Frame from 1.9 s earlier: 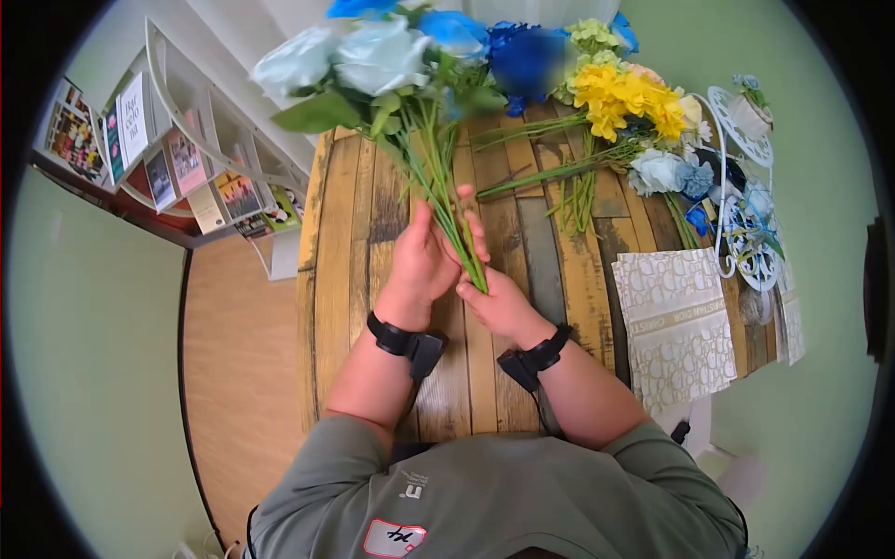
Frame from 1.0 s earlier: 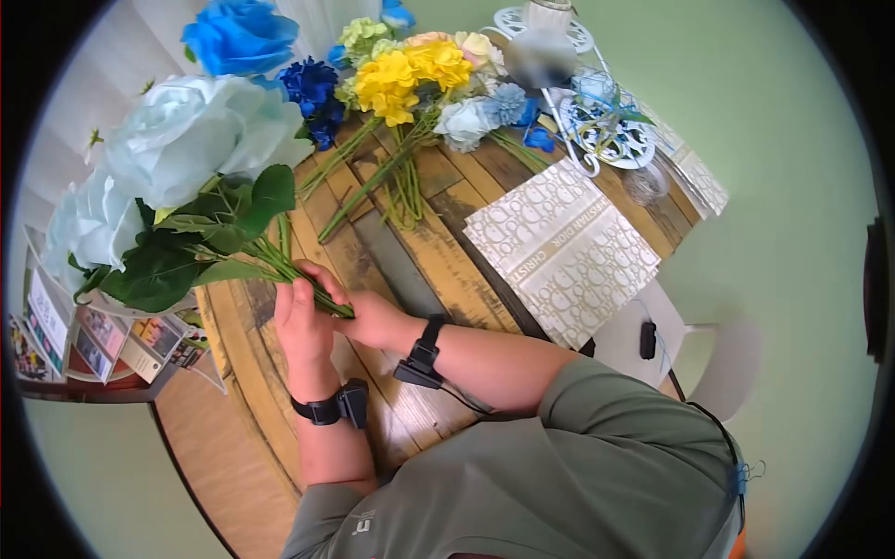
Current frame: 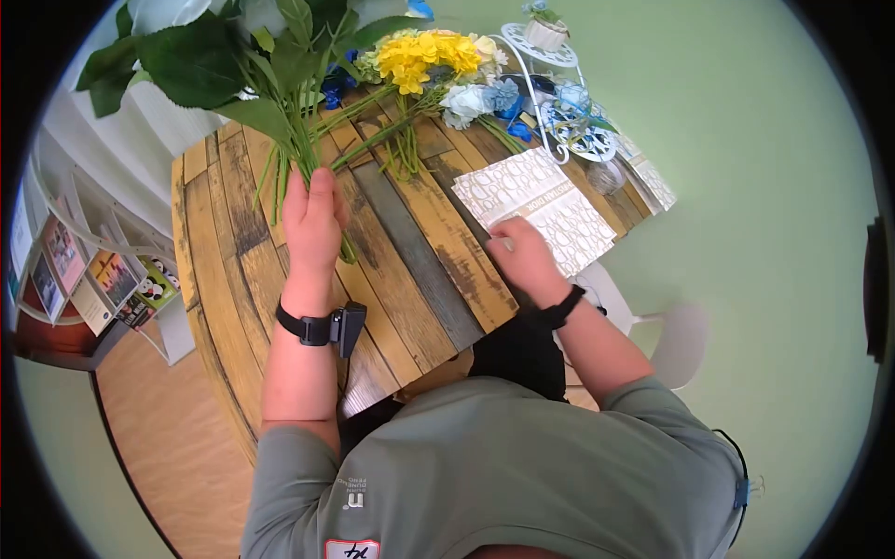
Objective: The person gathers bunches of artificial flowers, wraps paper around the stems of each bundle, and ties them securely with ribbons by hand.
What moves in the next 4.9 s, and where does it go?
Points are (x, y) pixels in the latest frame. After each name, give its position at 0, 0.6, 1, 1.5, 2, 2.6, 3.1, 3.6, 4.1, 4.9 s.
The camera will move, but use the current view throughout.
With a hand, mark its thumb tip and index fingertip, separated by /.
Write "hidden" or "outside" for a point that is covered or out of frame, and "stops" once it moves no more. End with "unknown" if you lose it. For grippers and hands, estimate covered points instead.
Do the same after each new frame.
bouquet of pale and bright blue artificial roses: (273, 84) (172, 115) (147, 121) (90, 173) (120, 172) (230, 129) (282, 121) (282, 161) (279, 156) (278, 165)
patterned wrapping paper sheet with tan back: (536, 210) (535, 214) (536, 193) (383, 239) (389, 283) (368, 299) (368, 299) (376, 291) stops
left hand: (318, 167)/(329, 179) (239, 203)/(261, 214) (203, 196)/(223, 204) (142, 223)/(165, 224) (161, 208)/(180, 216) (263, 185)/(281, 196) (276, 190)/(291, 183) (303, 266)/(300, 275) (294, 244)/(307, 245) (317, 248)/(323, 245)
right hand: (492, 243)/(496, 233) (530, 254)/(527, 245) (541, 220)/(547, 223) (417, 243)/(394, 233) (445, 264)/(449, 273) (347, 281)/(343, 258) (322, 260)/(329, 266) (313, 262)/(324, 269) (322, 275)/(320, 287) (362, 262)/(367, 244)

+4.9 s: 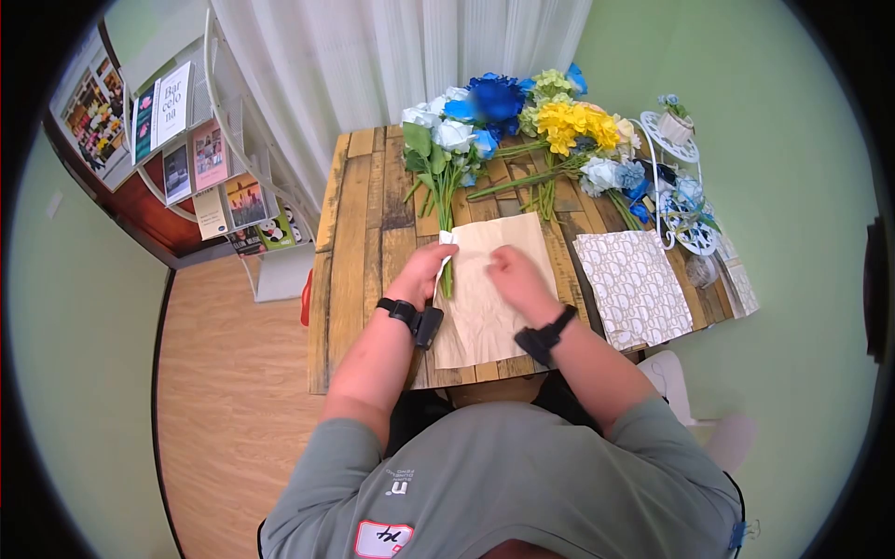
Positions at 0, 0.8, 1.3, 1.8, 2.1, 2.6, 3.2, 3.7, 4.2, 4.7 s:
bouquet of pale and bright blue artificial roses: (445, 170) (452, 167) (452, 167) (426, 132) (413, 103) (422, 113) (413, 118) (390, 109) (342, 134) (355, 136)
patterned wrapping paper sheet with tan back: (492, 291) (514, 285) (501, 292) (442, 274) (432, 250) (435, 238) (464, 232) (457, 207) (446, 202) (481, 202)
left hand: (454, 246)/(459, 247) (468, 247)/(471, 242) (468, 240)/(475, 234) (442, 216)/(449, 224) (427, 188)/(448, 199) (454, 185)/(456, 186) (438, 179)/(450, 177) (432, 178)/(433, 171) (414, 171)/(414, 168) (425, 172)/(426, 164)
right hand: (489, 266)/(496, 256) (547, 256)/(549, 269) (506, 259)/(516, 273) (502, 252)/(503, 274) (468, 226)/(456, 235) (453, 237)/(443, 233) (459, 229)/(450, 246) (490, 226)/(476, 221) (549, 309)/(557, 276) (552, 255)/(562, 239)

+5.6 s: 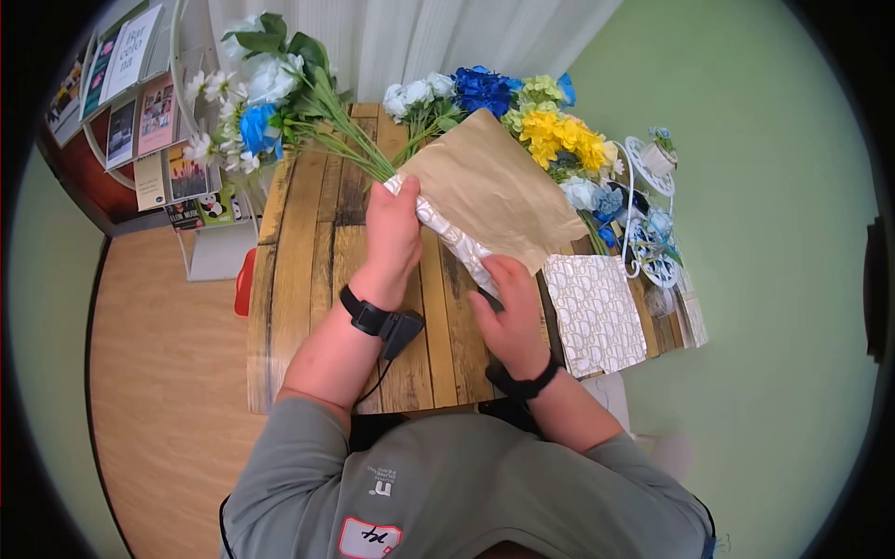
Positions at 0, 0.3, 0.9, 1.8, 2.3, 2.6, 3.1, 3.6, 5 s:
bouquet of pale and bright blue artificial roses: (324, 119) (338, 124) (323, 119) (358, 102) (326, 106) (389, 86) (431, 90) (433, 72) (447, 93)
patterned wrapping paper sheet with tan back: (482, 200) (486, 207) (469, 212) (486, 227) (447, 264) (438, 286) (438, 299) (420, 302) (438, 305)
left hand: (414, 178)/(415, 167) (419, 188)/(419, 180) (407, 177)/(408, 168) (420, 179)/(431, 164) (395, 174)/(405, 173) (421, 178)/(435, 179) (457, 202)/(461, 196) (436, 190)/(464, 194) (463, 206)/(474, 201)
right hand: (478, 295)/(487, 263) (456, 264)/(461, 237) (490, 290)/(494, 292) (556, 256)/(545, 240) (493, 360)/(497, 348) (520, 247)/(502, 244) (448, 260)/(433, 251) (450, 271)/(425, 258) (434, 262)/(429, 237)

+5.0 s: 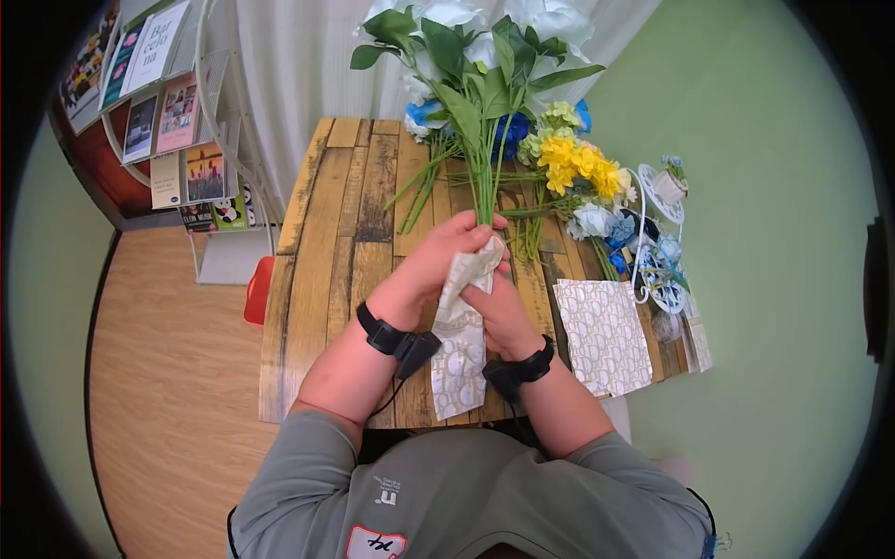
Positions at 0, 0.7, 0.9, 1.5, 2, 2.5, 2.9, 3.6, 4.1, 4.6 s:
bouquet of pale and bright blue artificial roses: (480, 119) (472, 130) (479, 129) (472, 138) (456, 134) (472, 108) (481, 107) (468, 118) (479, 108) (462, 123)
patterned wrapping paper sheet with tan back: (461, 324) (493, 309) (499, 314) (478, 320) (487, 308) (495, 323) (489, 309) (494, 330) (495, 326) (476, 319)
left hand: (491, 230)/(501, 225) (491, 232)/(490, 226) (490, 234)/(494, 224) (487, 233)/(488, 225) (490, 226)/(491, 218) (494, 236)/(519, 233) (501, 239)/(506, 225) (485, 237)/(509, 219) (492, 230)/(514, 214) (475, 217)/(490, 221)
right hand: (460, 282)/(455, 258) (514, 268)/(509, 257) (529, 253)/(516, 263) (482, 291)/(491, 300) (488, 282)/(474, 279) (498, 278)/(480, 288) (485, 289)/(473, 281) (499, 311)/(478, 323) (487, 317)/(492, 328) (470, 328)/(463, 336)

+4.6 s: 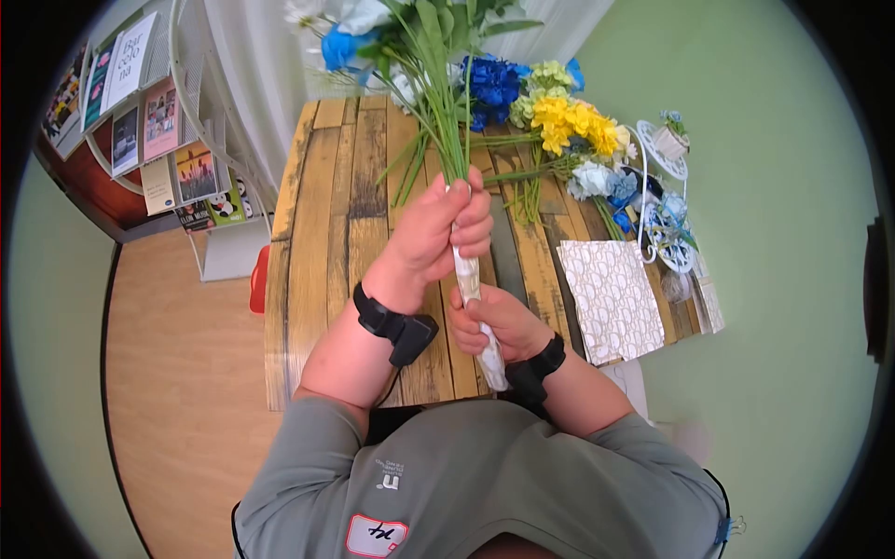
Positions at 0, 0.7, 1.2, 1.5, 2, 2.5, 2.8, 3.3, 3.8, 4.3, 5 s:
bouquet of pale and bright blue artificial roses: (438, 84) (543, 126) (465, 110) (460, 105) (492, 127) (533, 134) (502, 130) (498, 140) (504, 166) (457, 179) (442, 188)
patterned wrapping paper sheet with tan back: (471, 286) (476, 296) (484, 285) (490, 273) (500, 288) (530, 294) (516, 306) (527, 323) (526, 330) (484, 328) (473, 328)
left hand: (460, 180)/(477, 182) (523, 246)/(525, 232) (501, 217)/(502, 203) (506, 222)/(507, 211) (516, 257)/(532, 243) (554, 309)/(564, 278) (545, 314)/(545, 316) (560, 316)/(554, 309) (564, 305)/(541, 327) (485, 276)/(478, 306) (473, 277)/(467, 304)
right hand: (466, 297)/(460, 306) (485, 307)/(480, 319) (499, 302)/(492, 293) (493, 286)/(483, 283) (500, 284)/(487, 285) (518, 298)/(506, 298) (506, 322)/(499, 314) (512, 355)/(517, 361) (509, 358)/(519, 379) (555, 359)/(532, 359) (691, 216)/(686, 217)

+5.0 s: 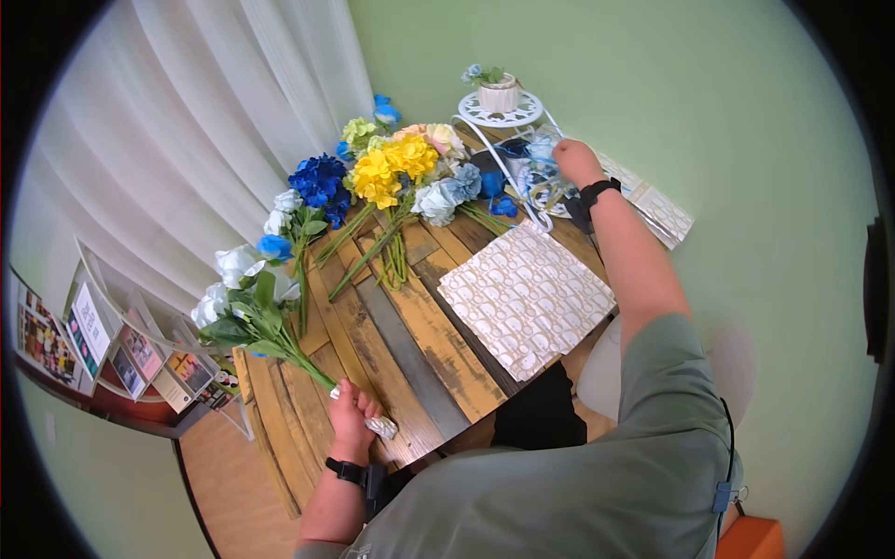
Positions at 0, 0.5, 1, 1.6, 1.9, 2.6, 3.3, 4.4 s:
bouquet of pale and bright blue artificial roses: (277, 333) (276, 329) (270, 338) (196, 396) (221, 401) (244, 398) (250, 400) (184, 415)
patterned wrapping paper sheet with tan back: (366, 414) (365, 415) (361, 419) (307, 427) (327, 421) (346, 408) (341, 391) (259, 401)
thin blue ribbon: (557, 161) (549, 131) (466, 74) (369, 407) (350, 408) (343, 390) (357, 415) (307, 411)
left hand: (341, 378)/(353, 398) (344, 376)/(353, 396) (343, 385)/(348, 401) (281, 400)/(294, 402) (303, 397)/(318, 402) (316, 386)/(332, 389) (317, 375)/(328, 379) (228, 380)/(240, 393)
right hand: (554, 151)/(555, 155) (544, 97)/(548, 103) (445, 13)/outside (354, 412)/(357, 411) (327, 405)/(331, 404) (346, 390)/(357, 382) (297, 413)/(304, 415) (478, 385)/(481, 392)

